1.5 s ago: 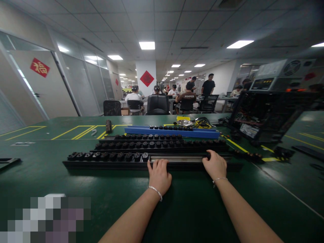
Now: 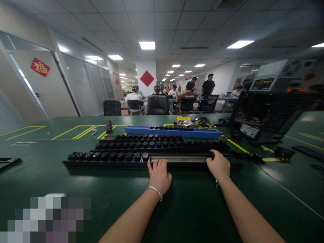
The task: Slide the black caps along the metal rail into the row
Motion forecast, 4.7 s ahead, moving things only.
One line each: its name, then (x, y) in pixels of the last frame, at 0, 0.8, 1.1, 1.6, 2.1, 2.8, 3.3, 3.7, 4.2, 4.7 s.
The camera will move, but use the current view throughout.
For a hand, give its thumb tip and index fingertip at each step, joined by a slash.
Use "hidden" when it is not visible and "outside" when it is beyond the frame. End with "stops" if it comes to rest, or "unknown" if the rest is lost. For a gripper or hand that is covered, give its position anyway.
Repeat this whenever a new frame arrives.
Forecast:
black plastic cap: (212, 156) (213, 155) (214, 155) (214, 156) (216, 156) (217, 156) (219, 155) (220, 156) (221, 155) (223, 155)
right hand: (211, 158)/(211, 151) (212, 157)/(211, 151) (213, 157)/(212, 151) (214, 157)/(212, 151) (215, 157)/(214, 150) (217, 158)/(215, 151) (219, 158)/(217, 151) (220, 158)/(218, 152) stops

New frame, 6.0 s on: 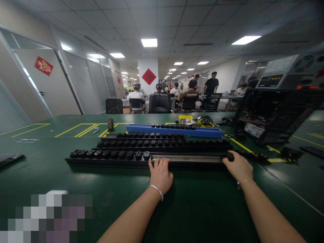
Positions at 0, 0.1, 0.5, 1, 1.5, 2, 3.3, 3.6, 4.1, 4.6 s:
black plastic cap: (230, 157) (231, 157) (233, 157) (233, 157) (235, 158) (236, 158) (240, 157) (240, 158) (242, 158) (244, 158)
right hand: (225, 157)/(228, 152) (225, 157)/(228, 153) (227, 158)/(229, 153) (228, 157)/(230, 153) (227, 158)/(232, 155) (229, 158)/(234, 154) (232, 157)/(237, 154) (233, 157)/(237, 154) (235, 158)/(239, 155) (237, 158)/(241, 155)

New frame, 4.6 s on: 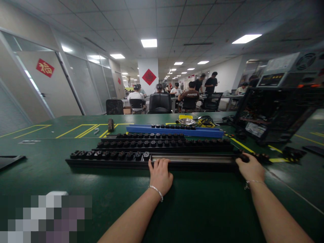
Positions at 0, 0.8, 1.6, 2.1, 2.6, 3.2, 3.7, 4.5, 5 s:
black plastic cap: (245, 158) (247, 159) (260, 165) (254, 158) (267, 159) hidden hidden hidden hidden
left hand: (167, 173)/(171, 162) (167, 173)/(171, 162) (167, 173)/(170, 163) (167, 173)/(170, 162) (163, 166)/(161, 155) (159, 162)/(153, 154) (159, 162)/(154, 153) (160, 163)/(155, 153) (160, 167)/(156, 155)
right hand: (238, 158)/(242, 155) (240, 158)/(244, 156) (252, 165)/(259, 164) (251, 160)/(257, 157) (260, 156)/(270, 153) (207, 158)/(202, 154) (203, 158)/(201, 153) stops

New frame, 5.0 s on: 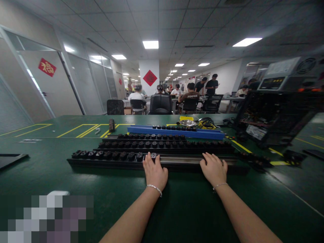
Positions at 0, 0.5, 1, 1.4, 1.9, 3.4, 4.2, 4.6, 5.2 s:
black plastic cap: (154, 156) (155, 156) (156, 156) (157, 156) (158, 156) (160, 156) (161, 156) (162, 156) (164, 156)
left hand: (162, 168)/(158, 156) (163, 169)/(159, 157) (163, 169)/(160, 156) (163, 170)/(161, 157) (163, 170)/(162, 156) (165, 171)/(165, 157) (166, 172)/(166, 158) (167, 172)/(167, 158) (167, 172)/(169, 158)

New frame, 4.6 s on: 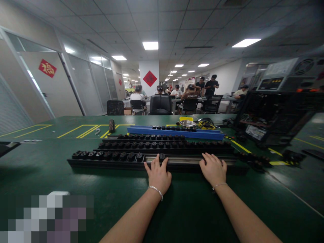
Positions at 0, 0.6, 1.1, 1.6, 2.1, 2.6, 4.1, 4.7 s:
black plastic cap: (162, 157) (164, 157) (164, 157) (164, 157) (165, 158) (167, 158) (171, 158) (172, 158)

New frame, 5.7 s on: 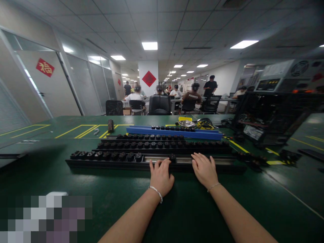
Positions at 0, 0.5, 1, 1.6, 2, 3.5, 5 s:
black plastic cap: (173, 158) (174, 158) (178, 158) (178, 158) (179, 158) stops
right hand: (194, 160)/(191, 156) (179, 161)/(177, 155) (174, 158)/(175, 154) (175, 158)/(176, 155) (175, 158)/(177, 157) (177, 158)/(178, 154) (179, 159)/(181, 153)

